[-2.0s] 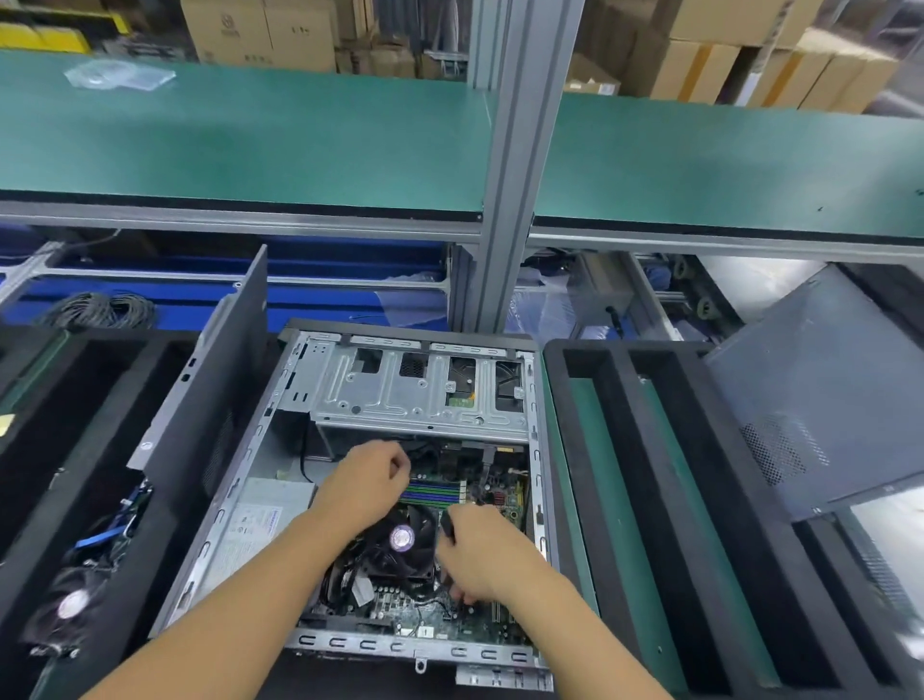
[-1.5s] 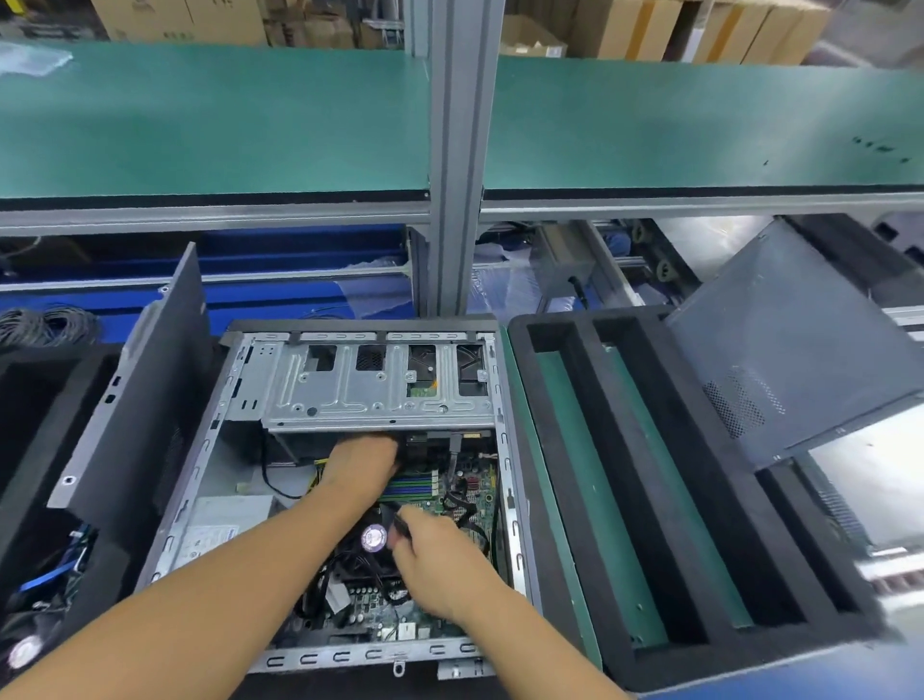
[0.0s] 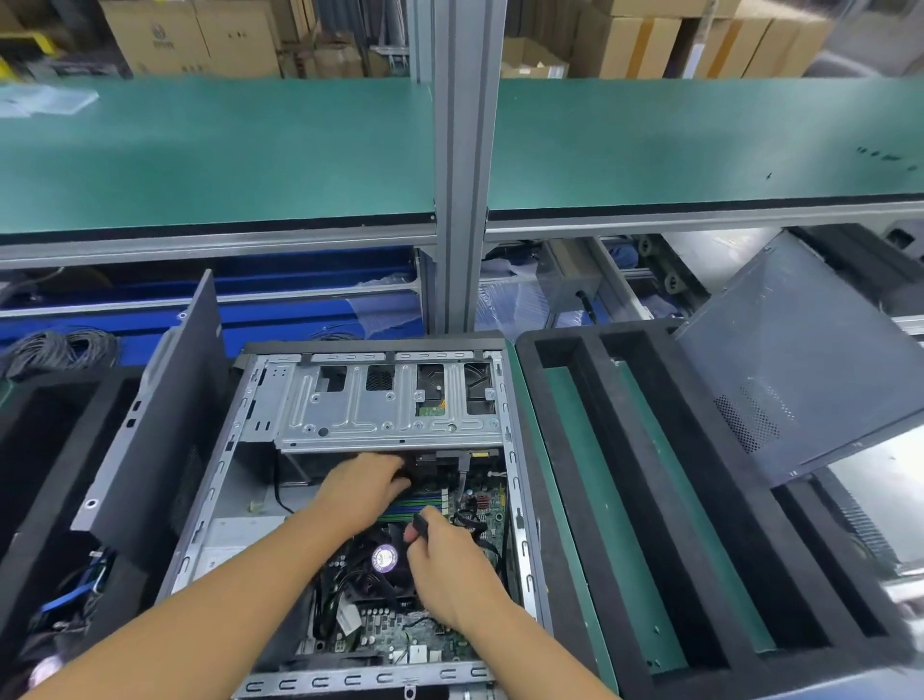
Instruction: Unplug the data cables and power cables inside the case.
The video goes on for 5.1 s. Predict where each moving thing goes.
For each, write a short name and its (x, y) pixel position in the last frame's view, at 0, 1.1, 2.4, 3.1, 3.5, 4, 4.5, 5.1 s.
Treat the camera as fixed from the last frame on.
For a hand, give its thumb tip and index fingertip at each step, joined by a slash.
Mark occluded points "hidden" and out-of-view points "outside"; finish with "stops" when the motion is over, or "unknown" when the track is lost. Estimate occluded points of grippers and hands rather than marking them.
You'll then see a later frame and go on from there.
black SATA data cable: (420, 522) (579, 376) (731, 484) (678, 485) stops
black SATA data cable: (474, 527) (474, 527) hidden hidden (478, 546) (472, 529) (434, 555) (459, 542)
left hand: (408, 476)/(400, 474) (604, 362)/(561, 296) (658, 430)/(647, 440) (552, 407)/(572, 415) (454, 467)/(437, 501) (467, 501)/(480, 523) (434, 483)/(438, 498) (401, 501)/(403, 521)
right hand: (415, 535)/(407, 538) (559, 346)/(532, 363) (720, 430)/(724, 430) (636, 433)/(611, 424) (498, 430)/(478, 439) (476, 481)/(478, 480) (430, 519)/(424, 499) (465, 526)/(470, 501)

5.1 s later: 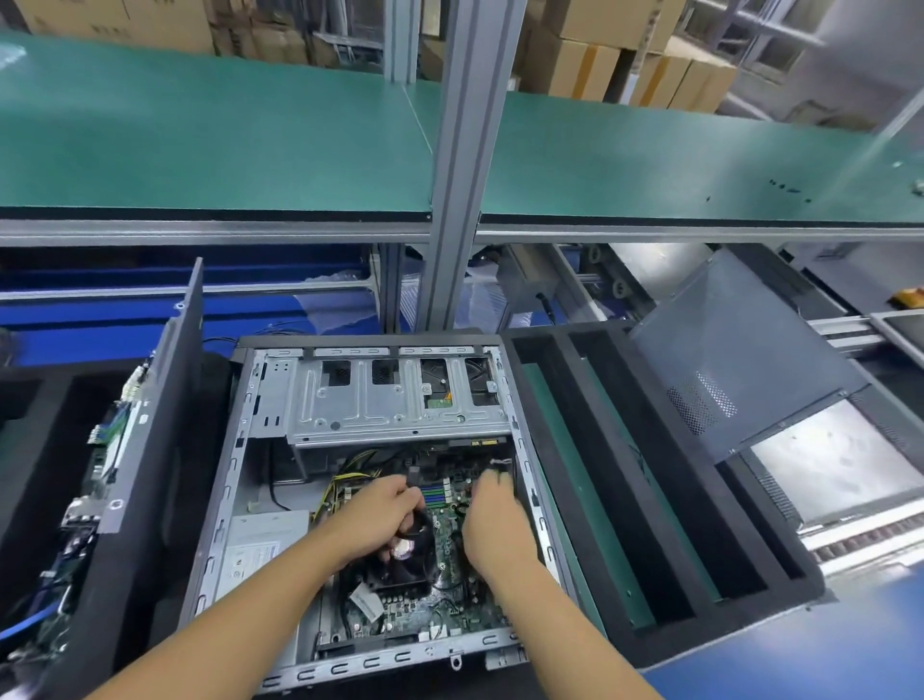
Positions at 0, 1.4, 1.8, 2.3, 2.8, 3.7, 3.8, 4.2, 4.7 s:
black SATA data cable: (465, 527) (451, 551) (448, 470) (485, 435) (669, 440) (639, 452) stops
left hand: (416, 490)/(419, 509) (431, 511)/(422, 518) (448, 474)/(430, 495) (492, 395)/(498, 390) (619, 419)/(630, 429) (570, 397)/(594, 406) (537, 391)/(563, 395) (378, 453)/(404, 464) (312, 498)/(324, 494)
right hand: (476, 511)/(478, 487) (479, 489)/(475, 493) (461, 442)/(458, 467) (474, 467)/(487, 406) (669, 459)/(680, 458) (619, 418)/(604, 416) (597, 412)/(584, 411) (511, 425)/(498, 425) (462, 511)/(445, 510)

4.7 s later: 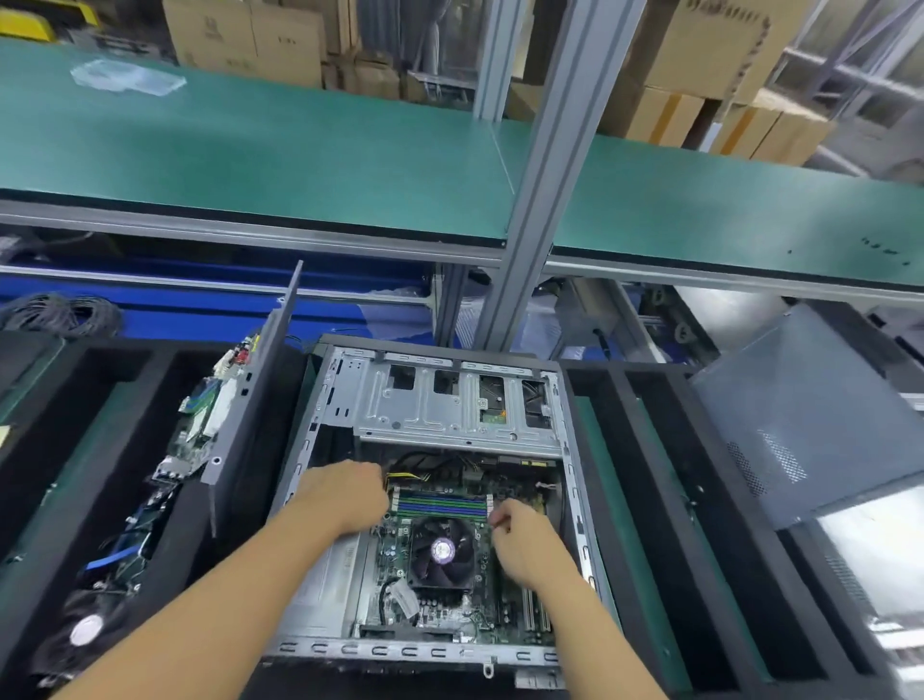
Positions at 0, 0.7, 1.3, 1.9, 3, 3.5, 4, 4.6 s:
left hand: (368, 489)/(377, 488) (391, 473)/(394, 485) (404, 479)/(390, 475) (412, 487)/(385, 472) (410, 477)/(385, 468) stops
right hand: (505, 527)/(488, 523) (468, 479)/(481, 504) (475, 493)/(477, 503) (485, 507)/(474, 500) (489, 492)/(466, 473) (496, 502)/(475, 483) (495, 496)/(467, 467) (468, 480)/(474, 505)

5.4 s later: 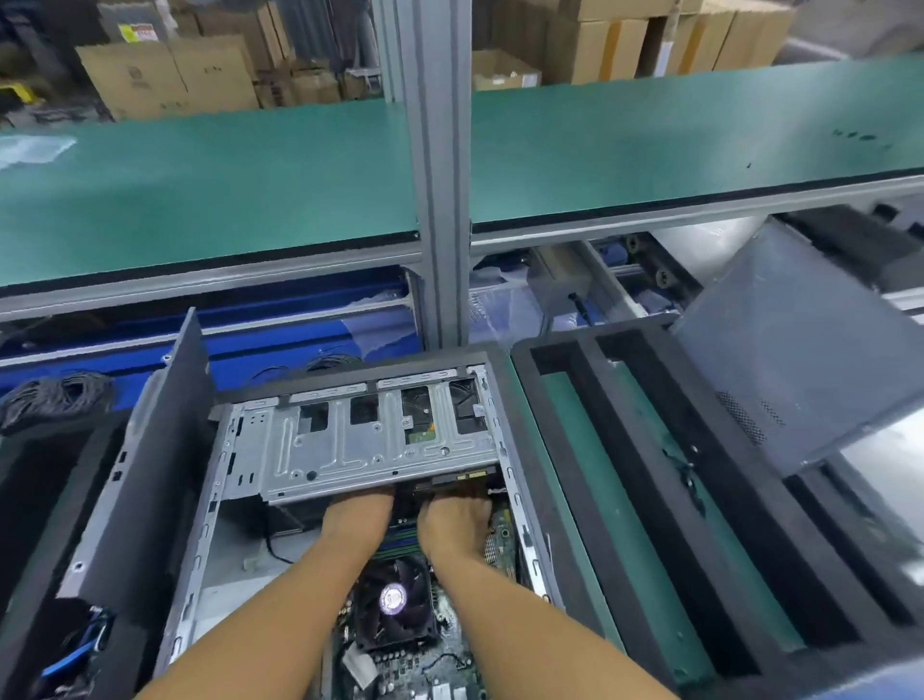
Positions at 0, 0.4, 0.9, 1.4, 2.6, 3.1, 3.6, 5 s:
yellow and black power cable bundle: (404, 505) (405, 505) (404, 507) (407, 503) (372, 501) (370, 503) (369, 502) (329, 514)
left hand: (377, 503)/(384, 497) (375, 514)/(385, 496) (378, 507)/(388, 484) (378, 510)/(388, 487) (330, 503)/(328, 504) (339, 503)/(334, 503) (330, 458)/(330, 487) (281, 538)/(290, 543)
right hand: (434, 502)/(441, 530) (433, 502)/(442, 525) (432, 502)/(442, 522) (433, 505)/(442, 523) (405, 498)/(420, 511) (409, 512)/(415, 508) (405, 510)/(409, 492) (355, 516)/(349, 521)

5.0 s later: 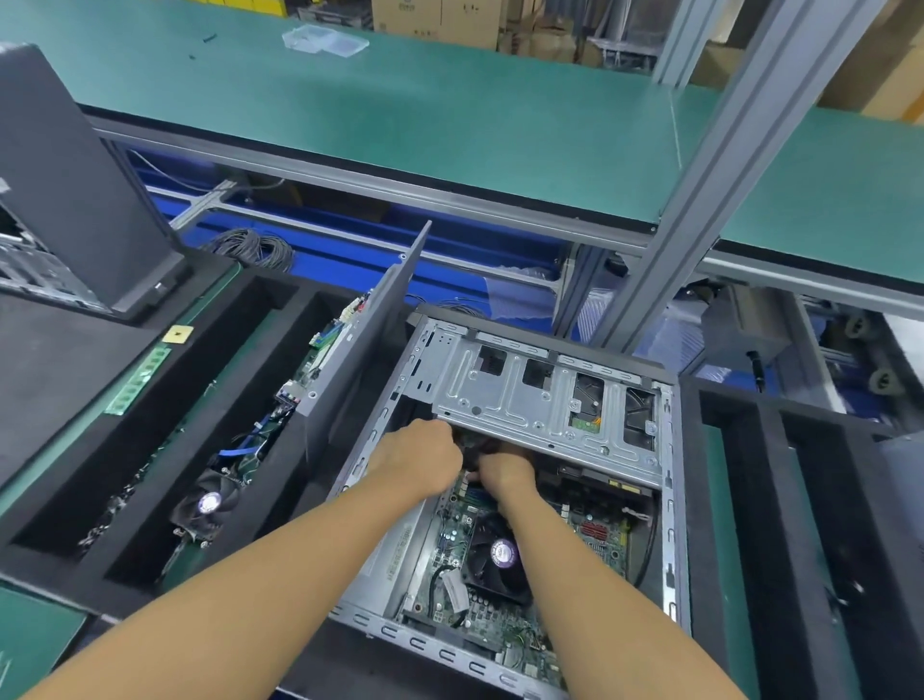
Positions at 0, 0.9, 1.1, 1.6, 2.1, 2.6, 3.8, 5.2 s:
left hand: (434, 451)/(438, 458) (435, 450)/(444, 460) (449, 455)/(462, 464) (462, 461)/(432, 482) (463, 462)/(428, 478) (459, 457)/(433, 479) (463, 445)/(453, 462) (463, 451)/(431, 474)
right hand: (483, 463)/(477, 464) (518, 464)/(514, 484) (507, 467)/(513, 486) (439, 509)/(459, 494) (458, 517)/(460, 498) (467, 504)/(463, 487) (509, 492)/(504, 497) (547, 632)/(551, 623)

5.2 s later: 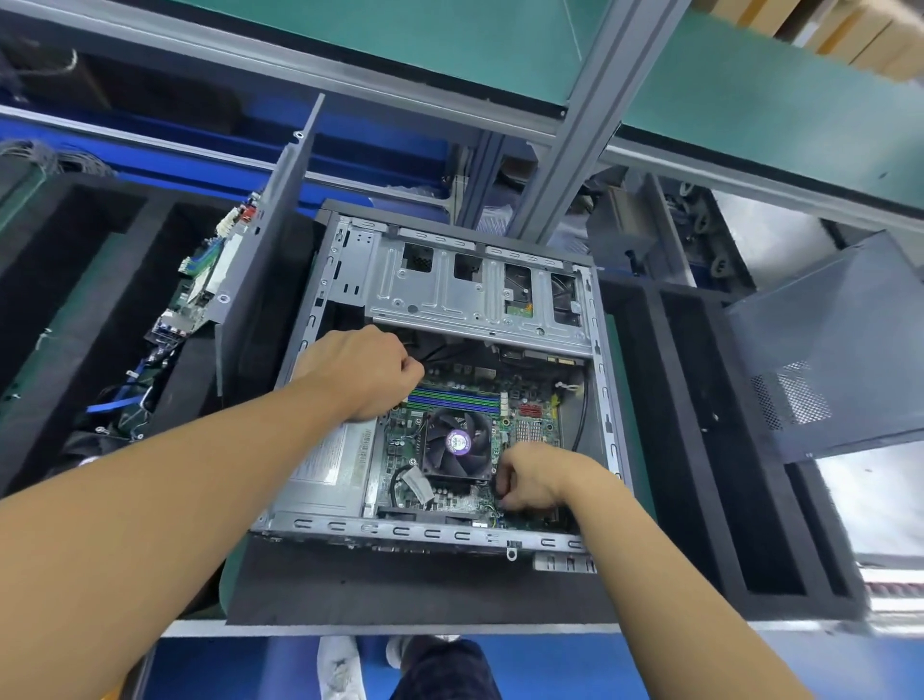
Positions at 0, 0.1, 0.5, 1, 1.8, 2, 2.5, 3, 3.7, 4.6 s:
right hand: (503, 503)/(504, 495) (491, 520)/(501, 505) (493, 507)/(506, 508) (499, 508)/(509, 505) (504, 506)/(511, 511) (508, 510)/(513, 512) (506, 501)/(509, 505) (507, 504)/(512, 508) (494, 505)/(514, 520) (498, 505)/(505, 520)

